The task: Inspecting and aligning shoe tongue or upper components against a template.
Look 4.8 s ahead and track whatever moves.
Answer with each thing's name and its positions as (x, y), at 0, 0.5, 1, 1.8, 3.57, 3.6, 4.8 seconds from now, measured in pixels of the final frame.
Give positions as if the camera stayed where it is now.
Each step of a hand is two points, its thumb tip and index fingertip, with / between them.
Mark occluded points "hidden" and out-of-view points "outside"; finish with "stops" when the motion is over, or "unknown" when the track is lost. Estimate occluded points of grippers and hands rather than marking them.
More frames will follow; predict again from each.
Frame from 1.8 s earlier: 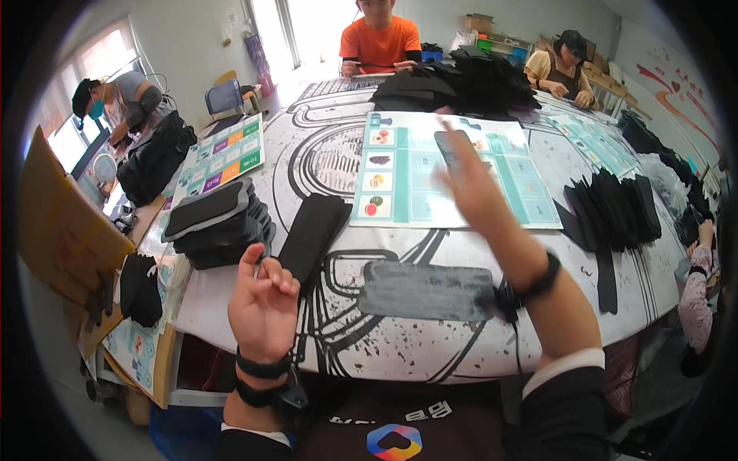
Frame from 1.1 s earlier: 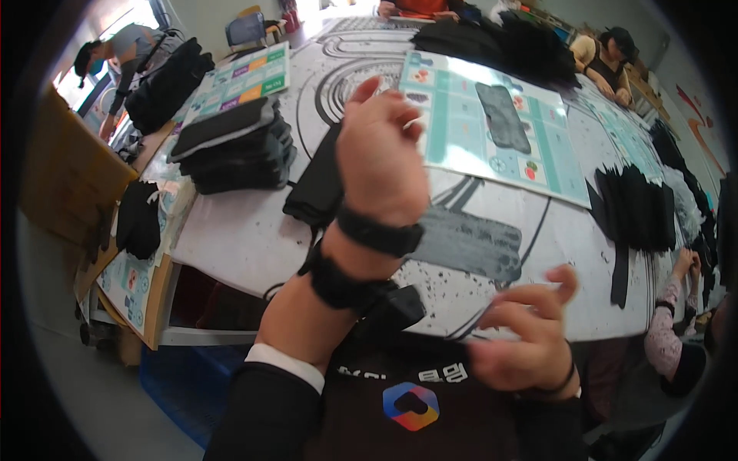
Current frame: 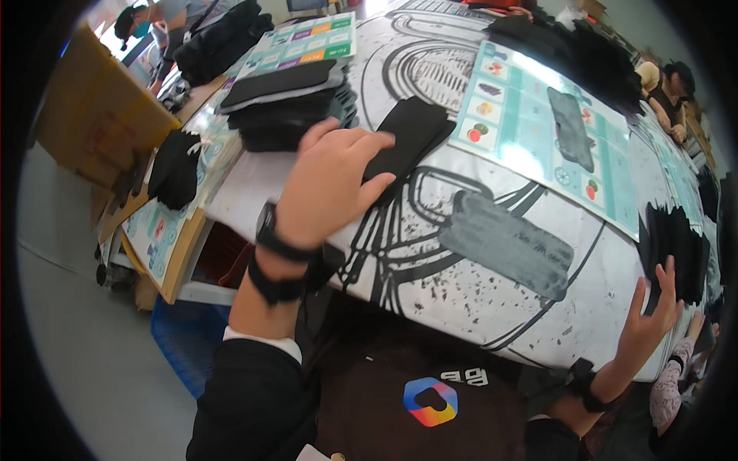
black foam pad: (406, 134) (406, 134) hidden hidden (611, 284) (616, 271) hidden
left hand: (385, 179)/(385, 139) (213, 332)/outside (550, 87)/outside (495, 34)/outside (492, 284)/(503, 283) (487, 277)/(499, 279) (602, 355)/(623, 330)

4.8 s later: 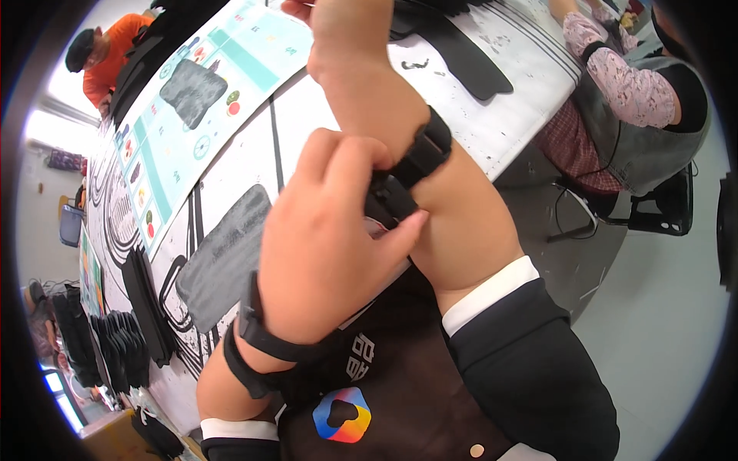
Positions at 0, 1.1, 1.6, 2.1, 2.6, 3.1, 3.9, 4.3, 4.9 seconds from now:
black foam pad: hidden (266, 15) (296, 8) (290, 9) (281, 13) (244, 36) (196, 92) (146, 215) (147, 248)
left hand: (409, 219)/(382, 168) (359, 91)/(358, 76) (383, 72)/(407, 78) (361, 95)/(389, 106) (395, 110)/(411, 104) (447, 210)/(464, 203) (201, 295)/(187, 273) (127, 285)/(124, 268) (129, 308)/(117, 290)
right hand: outside (320, 26)/(321, 18) (336, 31)/(313, 34) (338, 23)/(325, 36) (322, 24)/(321, 25) (289, 25)/(287, 25) (233, 62)/(236, 55) (163, 184)/(166, 166) unknown

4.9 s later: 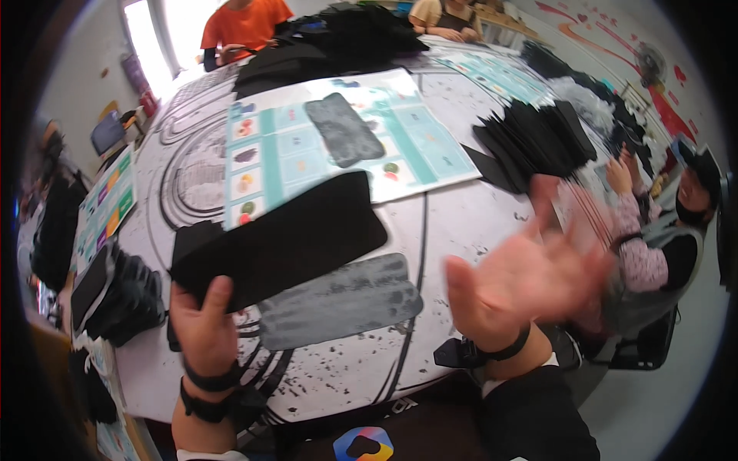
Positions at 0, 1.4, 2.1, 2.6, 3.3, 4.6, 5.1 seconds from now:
black foam pad: (283, 242) (177, 190) hidden hidden (274, 87) (284, 255) (288, 266)
left hand: (218, 282)/(206, 251) (150, 258)/(147, 256) (269, 98)/(260, 100) (283, 91)/(267, 98) (254, 110)/(236, 115) (224, 271)/(222, 252) (231, 278)/(230, 259)
right hand: (452, 260)/(602, 229) (488, 309)/(489, 341) (291, 324)/(288, 292) (300, 330)/(313, 292) (288, 329)/(300, 287) (374, 234)/(346, 236) (355, 260)/(343, 246)

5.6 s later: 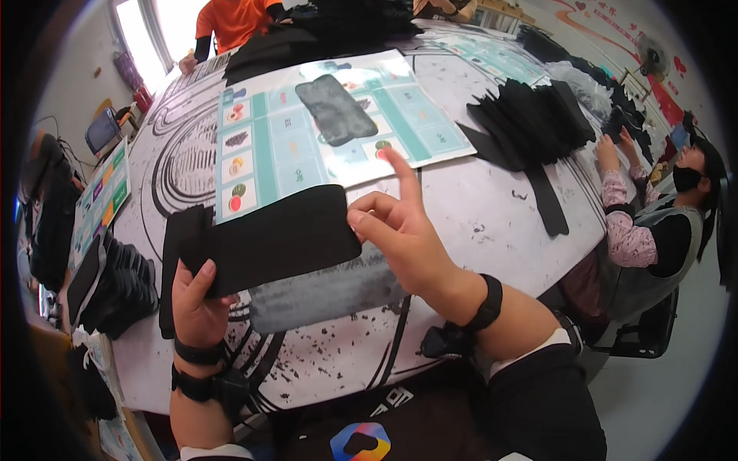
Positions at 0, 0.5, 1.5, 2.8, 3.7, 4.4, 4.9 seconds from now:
black foam pad: (274, 239) (278, 250) (277, 249) (291, 237) (301, 237) (308, 233) (310, 240)
left hand: (210, 269)/(208, 245) (216, 267)/(215, 248) (218, 266)/(217, 249) (227, 269)/(224, 246) (229, 269)/(226, 246) (246, 262)/(248, 247) (250, 271)/(248, 249)
right hand: (352, 225)/(357, 182) (344, 234)/(325, 233) (353, 218)/(340, 236) (366, 204)/(366, 209) (371, 211)/(370, 214) (385, 216)/(386, 215) (386, 221)/(384, 219)

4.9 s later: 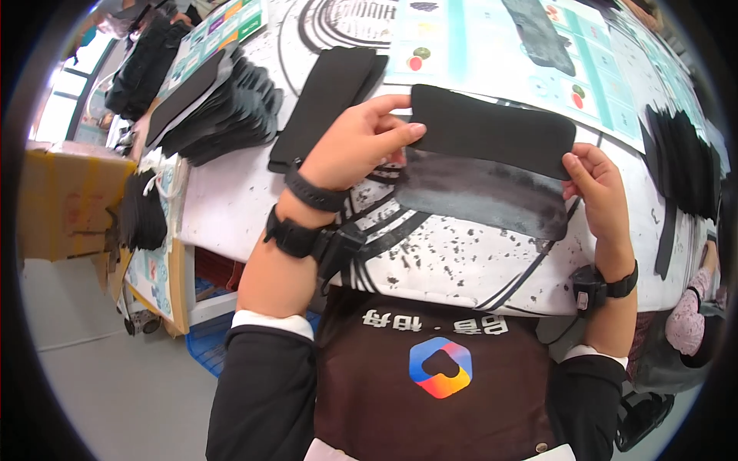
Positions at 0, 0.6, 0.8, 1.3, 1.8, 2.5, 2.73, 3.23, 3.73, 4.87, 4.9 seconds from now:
black foam pad: (492, 131) (488, 163) (484, 178) (485, 190) (478, 189) (484, 188) (483, 188) (482, 187) (482, 187) (484, 180) (486, 180)
left hand: (419, 132)/(416, 109) (415, 157)/(407, 170) (410, 173)/(395, 185) (405, 188)/(392, 190) (401, 191)/(388, 191) (407, 188)/(394, 192) (412, 189)/(397, 190) (411, 193)/(391, 192) (412, 188)/(391, 190) (420, 203)/(442, 179) (416, 198)/(437, 177)
right hand: (567, 156)/(562, 152) (564, 193)/(570, 207) (559, 207)/(565, 223) (557, 225)/(565, 232) (552, 222)/(561, 229) (557, 221)/(566, 227) (557, 219)/(565, 226) (556, 219)/(565, 225) (555, 219)/(566, 224) (538, 226)/(522, 198) (544, 223)/(529, 197)

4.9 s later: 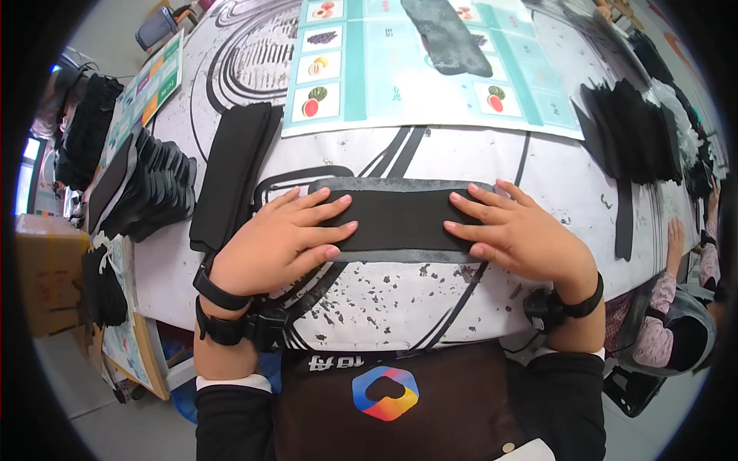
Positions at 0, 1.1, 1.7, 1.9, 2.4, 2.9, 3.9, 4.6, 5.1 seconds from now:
black foam pad: (399, 220) (379, 211) (386, 193) (389, 187) (394, 172) (390, 165) (273, 129) (309, 139) (322, 136)
gray glue-coated fabric panel: (399, 186) (380, 191) (401, 191) (389, 180) (394, 165) (390, 160) (270, 126) (312, 142) (326, 139)
left hand: (329, 255)/(348, 227) (307, 229)/(303, 203) (300, 229)/(305, 236) (293, 194)/(259, 127) (302, 196)/(278, 134) (302, 187)/(288, 140) (246, 153)/(244, 130) (292, 155)/(294, 135) (304, 155)/(303, 136)
right hand: (472, 251)/(452, 227) (477, 216)/(473, 160) (521, 185)/(526, 185) (491, 187)/(491, 173) (502, 176)/(496, 160) (490, 190)/(485, 156) outside/(572, 2) outside outside

